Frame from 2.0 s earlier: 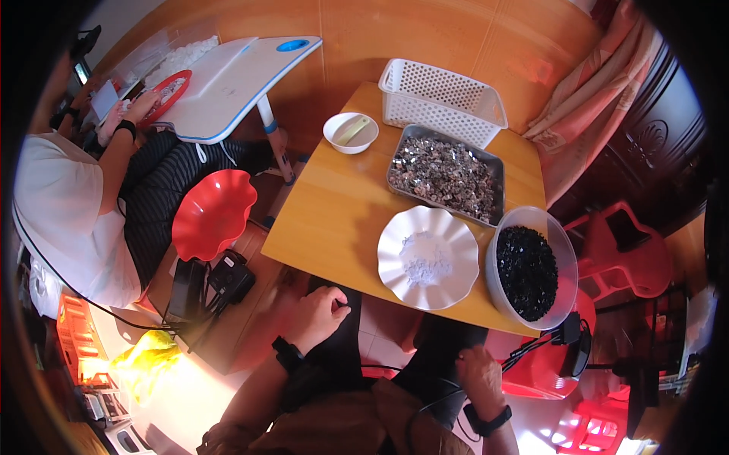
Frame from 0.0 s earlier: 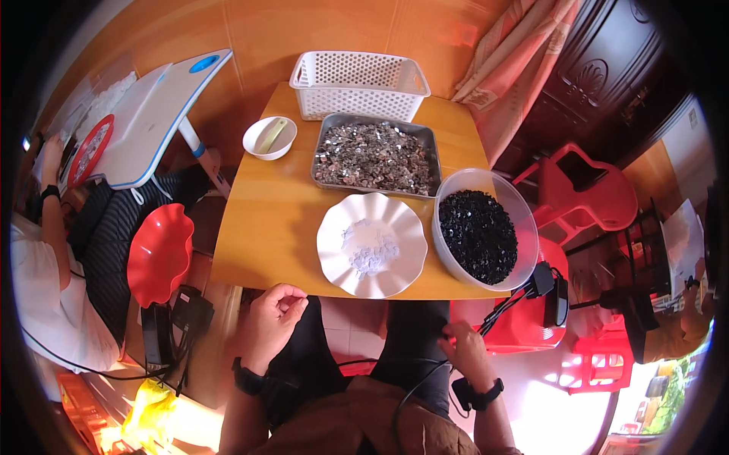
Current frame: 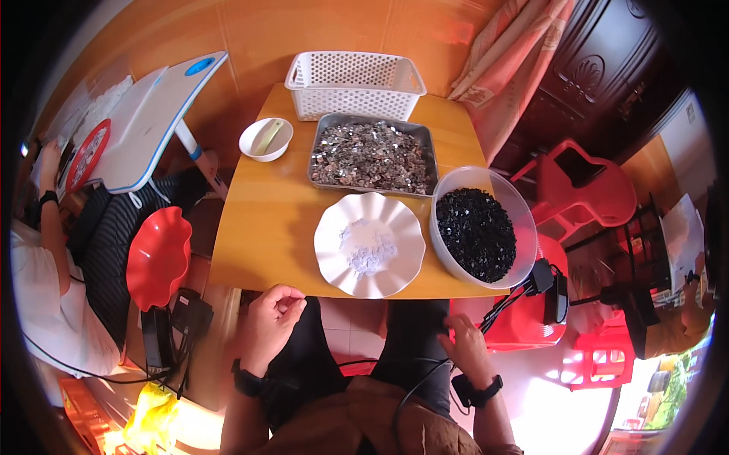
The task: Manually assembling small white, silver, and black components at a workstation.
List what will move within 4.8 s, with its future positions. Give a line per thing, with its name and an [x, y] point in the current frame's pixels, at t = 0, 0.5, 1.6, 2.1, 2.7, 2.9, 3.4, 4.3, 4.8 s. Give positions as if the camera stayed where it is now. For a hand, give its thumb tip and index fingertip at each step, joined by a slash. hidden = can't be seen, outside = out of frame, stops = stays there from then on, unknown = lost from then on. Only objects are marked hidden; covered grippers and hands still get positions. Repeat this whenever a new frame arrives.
left hand: [301, 303]/[299, 300] [291, 298]/[289, 295] [291, 302]/[290, 297] [282, 302]/[281, 295] [281, 302]/[281, 295] [280, 302]/[280, 295] [281, 302]/[279, 293] [289, 300]/[285, 294] [288, 300]/[285, 295]

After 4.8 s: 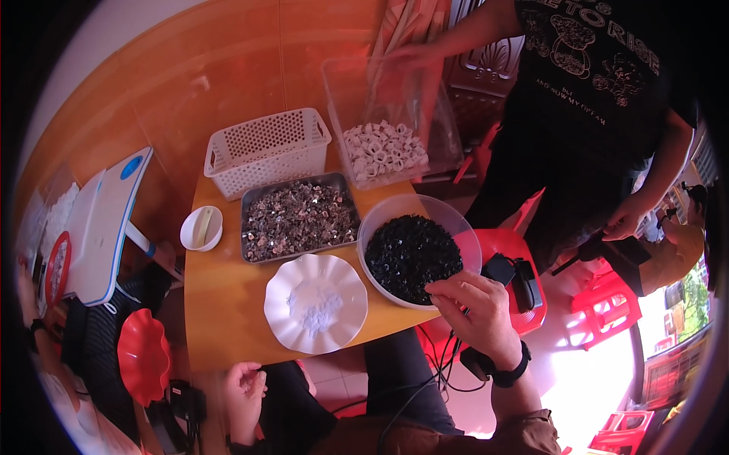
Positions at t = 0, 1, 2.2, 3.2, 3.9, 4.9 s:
right hand: [437, 298]/[435, 289] [424, 323]/[420, 314] [443, 316]/[442, 309] [435, 326]/[433, 320] [442, 325]/[438, 318] [428, 334]/[427, 327]

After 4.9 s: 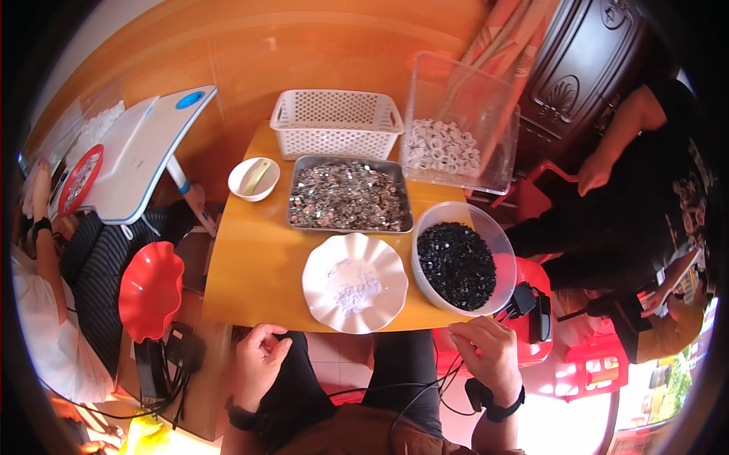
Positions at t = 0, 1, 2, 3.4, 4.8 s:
white scalloped plate: [354, 283] [354, 283] [354, 283] [365, 283] [370, 266]
left hand: [286, 341]/[281, 334] [285, 338]/[280, 332] [286, 340]/[280, 332] [329, 323]/[311, 300] [317, 287]/[313, 265]
right hand: [456, 336]/[458, 329] [458, 335]/[460, 327] [505, 294]/[517, 273] [489, 297]/[510, 275] [435, 343]/[437, 327]

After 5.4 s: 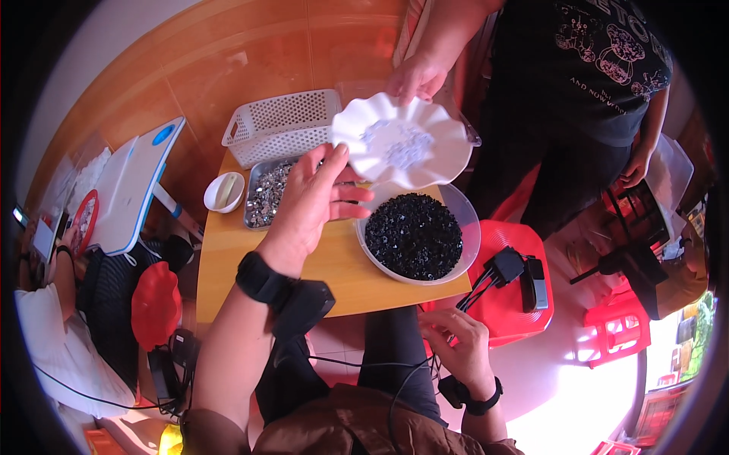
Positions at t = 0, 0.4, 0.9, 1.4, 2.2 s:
white scalloped plate: [401, 141] [492, 111] [492, 111] hidden hidden
metal tray of silver parts: [273, 191] [273, 191] [299, 188] [296, 196] [293, 196]
left hand: [345, 154]/[351, 152] [313, 233]/[311, 224] [283, 230]/[284, 222] [282, 237]/[285, 235] [315, 260]/[313, 251]
right hand: [427, 330]/[426, 317] [456, 312]/[458, 295] [447, 291]/[448, 281] [451, 275]/[451, 269] [326, 219]/[318, 201]

